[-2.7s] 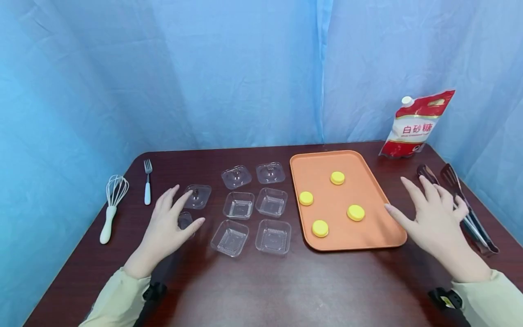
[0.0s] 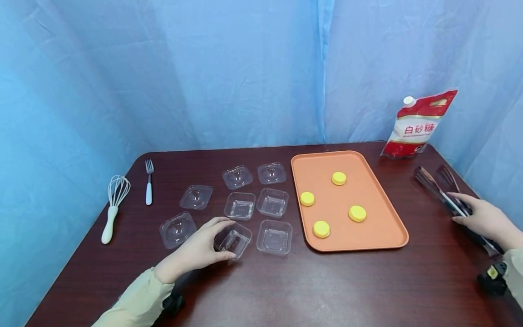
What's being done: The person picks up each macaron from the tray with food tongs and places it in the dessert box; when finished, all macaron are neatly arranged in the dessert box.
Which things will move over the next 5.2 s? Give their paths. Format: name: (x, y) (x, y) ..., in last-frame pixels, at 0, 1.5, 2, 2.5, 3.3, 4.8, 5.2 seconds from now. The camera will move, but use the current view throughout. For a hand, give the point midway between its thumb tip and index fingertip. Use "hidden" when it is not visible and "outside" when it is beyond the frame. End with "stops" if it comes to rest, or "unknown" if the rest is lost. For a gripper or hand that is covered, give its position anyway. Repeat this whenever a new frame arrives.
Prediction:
metal food tongs: (458, 205) (433, 200) (421, 198) (409, 203) (407, 220) (406, 218) (403, 216)
right hand: (456, 205) (433, 200) (419, 202) (411, 210) (405, 224) (408, 220) (406, 218)

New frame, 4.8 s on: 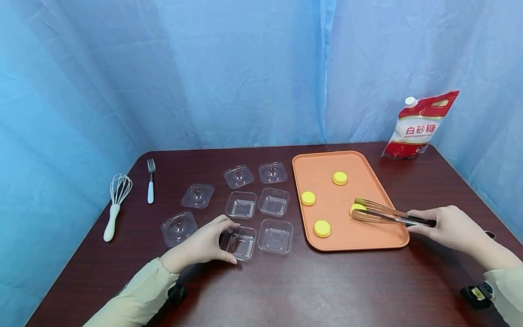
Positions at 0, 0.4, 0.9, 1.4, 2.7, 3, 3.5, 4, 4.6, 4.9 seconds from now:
metal food tongs: (407, 218) (404, 216) (398, 211) (387, 205) (328, 202) (311, 207) (291, 223) (284, 231) (280, 233) (280, 232)
yellow macaron: (358, 211) (355, 209) (349, 202) (337, 198) (282, 202) (265, 210) (248, 229) (242, 240) (238, 242) (238, 242)
right hand: (409, 221) (407, 218) (400, 213) (390, 207) (332, 206) (315, 209) (297, 223) (289, 229) (284, 232) (283, 232)

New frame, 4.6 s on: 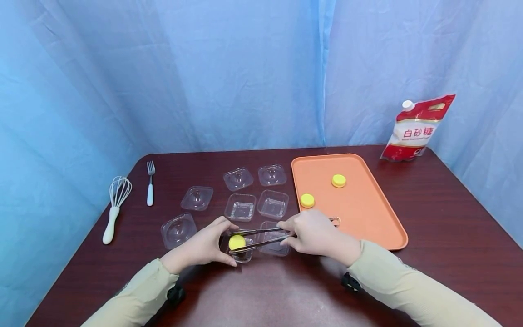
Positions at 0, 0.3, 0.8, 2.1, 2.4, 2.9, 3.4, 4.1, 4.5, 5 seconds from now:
metal food tongs: (279, 234) (280, 234) (280, 234) (312, 216) (332, 214) (361, 222) (370, 231) stops
left hand: (244, 246) (243, 246) (243, 246) (243, 245) (243, 245) (245, 237) (255, 227) (273, 230) (277, 235) (278, 239)
right hand: (283, 233) (282, 233) (282, 233) (313, 218) (333, 217) (360, 226) (368, 233) stops

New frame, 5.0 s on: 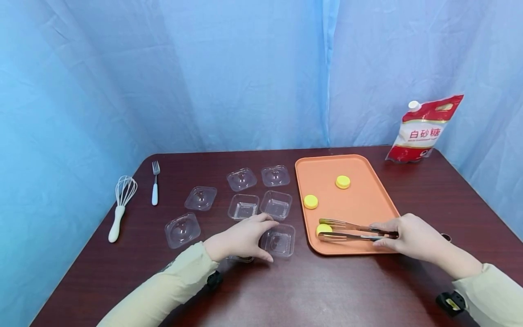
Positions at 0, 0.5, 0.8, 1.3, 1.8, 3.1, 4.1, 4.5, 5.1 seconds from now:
metal food tongs: (375, 233) (375, 234) (374, 234) (373, 232) (373, 230) (356, 226) (328, 234) stops
yellow macaron: (324, 232) (323, 232) (322, 231) (321, 230) (319, 225) (300, 224) (279, 237) stops
right hand: (374, 235) (373, 235) (372, 236) (372, 234) (372, 231) (354, 229) (331, 235) stops

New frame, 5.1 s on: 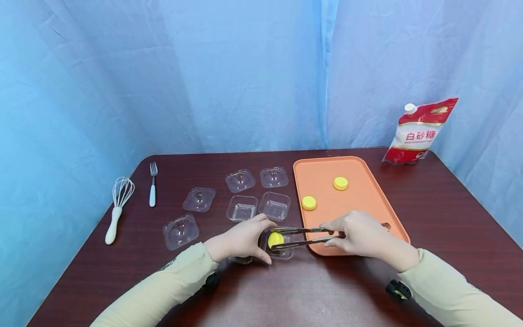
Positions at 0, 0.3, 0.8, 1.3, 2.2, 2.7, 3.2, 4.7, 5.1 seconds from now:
metal food tongs: (323, 235) (325, 235) (329, 234) (336, 232) (354, 206) (352, 208) stops
left hand: (279, 243) (279, 243) (279, 244) (279, 243) (280, 244) (280, 243) (279, 240) (247, 205) (248, 207)
right hand: (326, 236) (327, 235) (331, 235) (336, 233) (353, 208) (352, 211) (352, 214) stops

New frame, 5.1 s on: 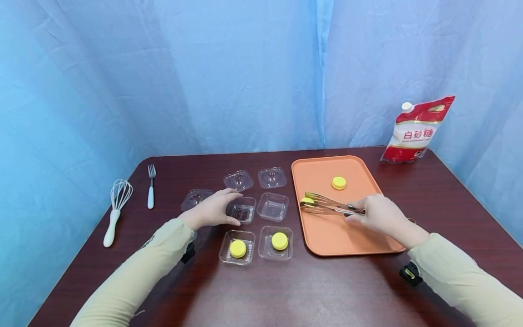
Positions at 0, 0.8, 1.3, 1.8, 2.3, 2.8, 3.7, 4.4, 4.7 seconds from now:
metal food tongs: (350, 209) (350, 209) (350, 208) (351, 205) (345, 200) (333, 195) (298, 195) (284, 202) (281, 205)
yellow macaron: (306, 203) (306, 203) (308, 201) (308, 199) (302, 192) (289, 189) (257, 192) (246, 204) (244, 208)
right hand: (350, 216) (350, 215) (350, 212) (351, 208) (346, 204) (334, 199) (300, 196) (286, 203) (283, 206)

